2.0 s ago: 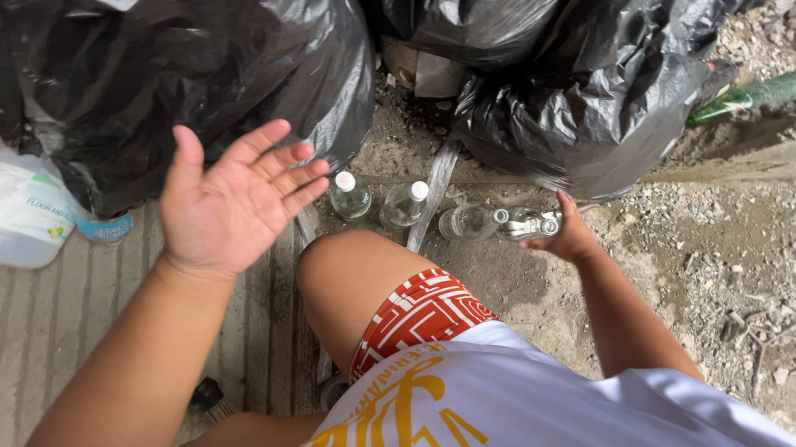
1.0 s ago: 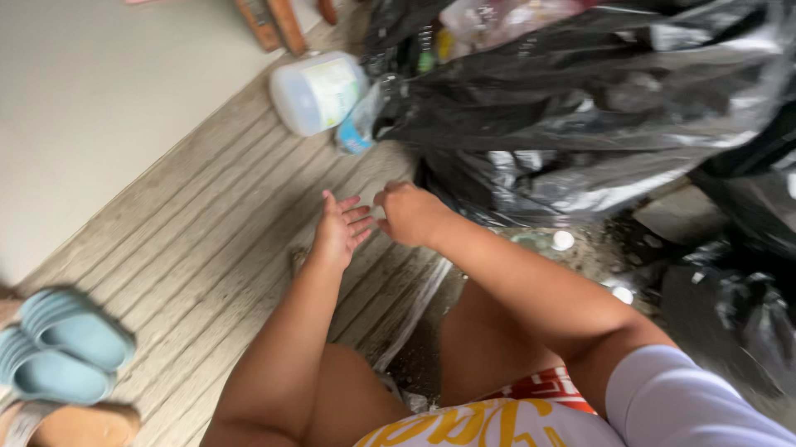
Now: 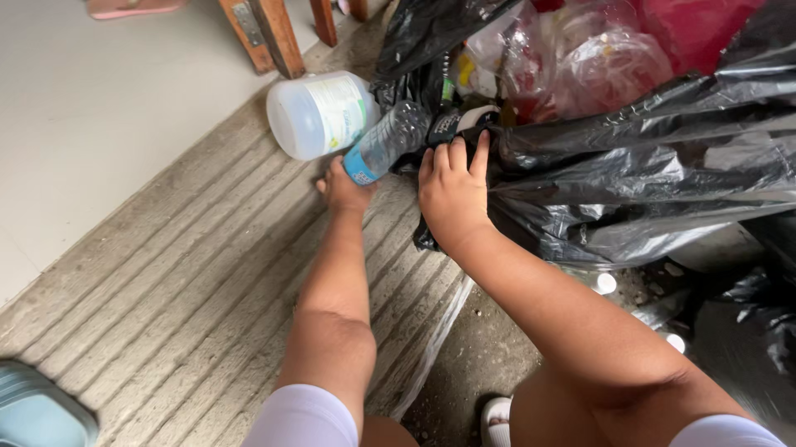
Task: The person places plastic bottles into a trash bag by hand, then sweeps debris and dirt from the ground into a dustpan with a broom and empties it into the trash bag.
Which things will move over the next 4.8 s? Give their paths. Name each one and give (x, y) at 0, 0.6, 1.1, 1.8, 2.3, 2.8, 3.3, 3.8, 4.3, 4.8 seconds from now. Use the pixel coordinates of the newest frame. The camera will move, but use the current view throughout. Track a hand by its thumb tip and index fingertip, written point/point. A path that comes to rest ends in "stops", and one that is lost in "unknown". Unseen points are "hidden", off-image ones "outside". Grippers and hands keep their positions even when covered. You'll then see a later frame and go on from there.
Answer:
clear plastic bottle with blue label: (383, 144) (427, 105) hidden hidden (600, 88) stops
white plastic jug: (321, 114) (321, 114) (321, 114) (359, 221) hidden hidden hidden hidden hidden hidden
open black trash bag: (622, 155) (622, 158) (655, 167) (556, 122) outside outside outside outside hidden outside
left hand: (380, 183)/(338, 157) (394, 159)/(368, 112) (463, 15)/outside (330, 208)/(320, 212) outside (485, 112)/(419, 112) outside outside (478, 22)/(484, 96) (454, 100)/(435, 160)
right hand: (432, 182)/(436, 148) (460, 161)/(465, 154) (586, 122)/(582, 110) (682, 102)/(706, 80) (629, 225)/(619, 195) (790, 284)/(778, 229) outside outside unknown

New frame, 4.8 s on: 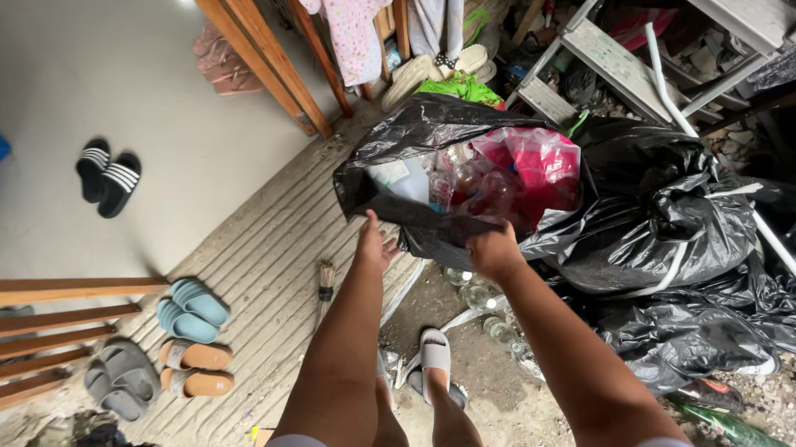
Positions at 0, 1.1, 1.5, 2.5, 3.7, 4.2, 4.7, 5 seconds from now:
open black trash bag: (463, 180) (524, 168) (501, 168) (510, 188) (509, 174) stops
left hand: (370, 209)/(374, 217) (431, 152)/(441, 167) (386, 171)/(394, 194) (393, 152)/(395, 112) (251, 348)/(279, 331) outside outside outside
right hand: (475, 252)/(473, 255) (572, 238)/(573, 234) (534, 259)/(552, 249) (538, 288)/(546, 280) (413, 320)/(407, 295) (342, 385)/(332, 375) outside (295, 436)/(288, 427)

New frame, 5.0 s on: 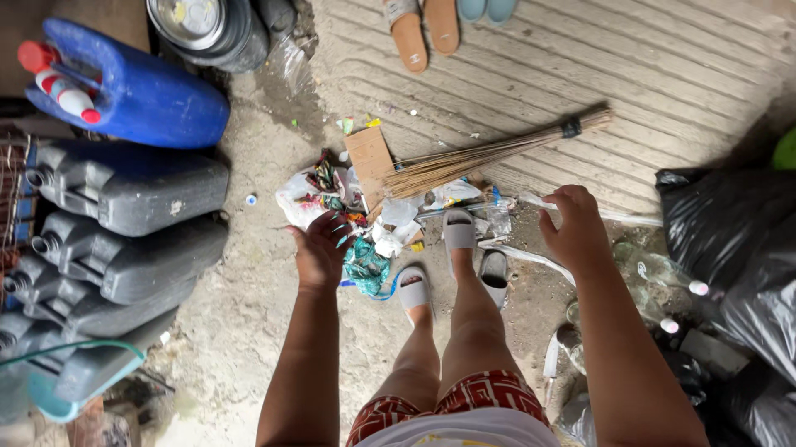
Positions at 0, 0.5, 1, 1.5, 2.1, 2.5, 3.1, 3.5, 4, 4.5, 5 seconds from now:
black slide sandal: (494, 276) (494, 276) (494, 276) (492, 284) (493, 283) (511, 278) (605, 204) outside hidden hidden hidden
left hand: (286, 225)/(333, 213) (385, 184)/(423, 180) (406, 188)/(442, 198) (424, 214)/(453, 227) (439, 210)/(467, 225) (443, 212)/(486, 220) (590, 148)/(655, 168) (645, 72)/(725, 98) (459, 115)/(536, 105) (229, 252)/(280, 186) (131, 331)/(187, 258)
right hand: (541, 215)/(548, 202) (518, 192)/(521, 192) (497, 266)/(496, 268) (500, 289)/(498, 288) (498, 299)/(495, 297) (519, 290)/(516, 286) (626, 226)/(619, 223) outside (663, 173)/(628, 167) (561, 91)/(513, 110) (399, 138)/(364, 166)

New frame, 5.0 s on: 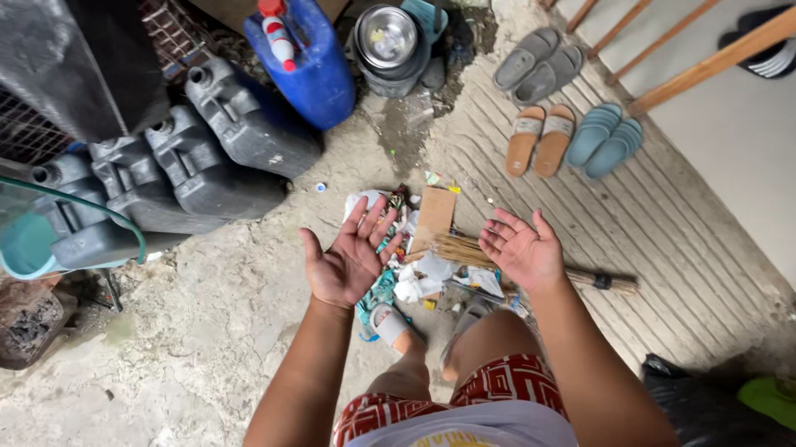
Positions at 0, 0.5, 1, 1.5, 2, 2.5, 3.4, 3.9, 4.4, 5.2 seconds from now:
black slide sandal: (434, 70) (434, 70) (434, 70) (443, 86) (451, 103) (456, 112) (647, 317) outside outside hidden
left hand: (295, 229)/(367, 203) (277, 147)/(346, 125) (342, 28)/(385, 19) (362, 59)/(397, 53) (363, 64)/(398, 58) (317, 62)/(372, 53) (497, 213)/(558, 249) (779, 310)/outside (731, 290)/(764, 308) (195, 296)/(286, 241)
right hand: (538, 212)/(498, 216) (504, 135)/(484, 138) (457, 91)/(459, 95) (425, 70)/(424, 67) (459, 111)/(454, 111) (463, 113)/(461, 113) (653, 324)/(650, 321) outside (768, 398)/(761, 390) (636, 193)/(552, 194)

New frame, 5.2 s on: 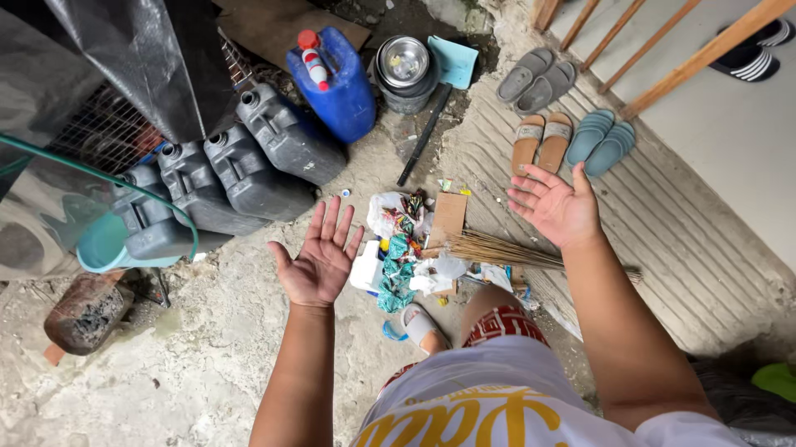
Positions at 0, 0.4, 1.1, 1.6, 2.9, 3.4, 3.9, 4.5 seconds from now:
light blue dustpan with black handle: (453, 62) (453, 62) (453, 62) (434, 145) (442, 49) (373, 201) (481, 261) (529, 263)
stick broom: (522, 255) (522, 255) (522, 255) (522, 255) (522, 255) (522, 255) (522, 255) (545, 271)
left hand: (264, 238)/(327, 201) (251, 219)/(310, 182) (343, 128)/(372, 114) (358, 184)/(379, 174) (331, 175)/(370, 177) (380, 285)/(392, 285) (448, 330)/(455, 341) (477, 339)/(470, 343)
right hand: (585, 162)/(525, 170) (517, 122)/(480, 138) (434, 153)/(434, 154) (417, 177)/(418, 178) (443, 147)/(429, 133) (407, 316)/(385, 292) (542, 339)/(541, 319) (594, 278)/(598, 265)

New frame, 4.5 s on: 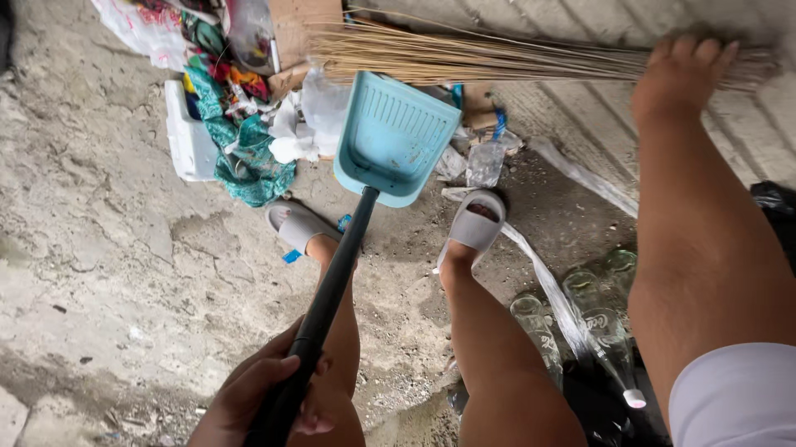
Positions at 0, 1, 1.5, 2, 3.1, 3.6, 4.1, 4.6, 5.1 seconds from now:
stick broom: (535, 60) (455, 169) outside hidden hidden hidden hidden hidden hidden
left hand: (283, 361)/(308, 325) outside outside outside outside outside outside outside outside
right hand: (639, 67)/(661, 27) (535, 427)/(575, 336) (210, 73)/outside unknown

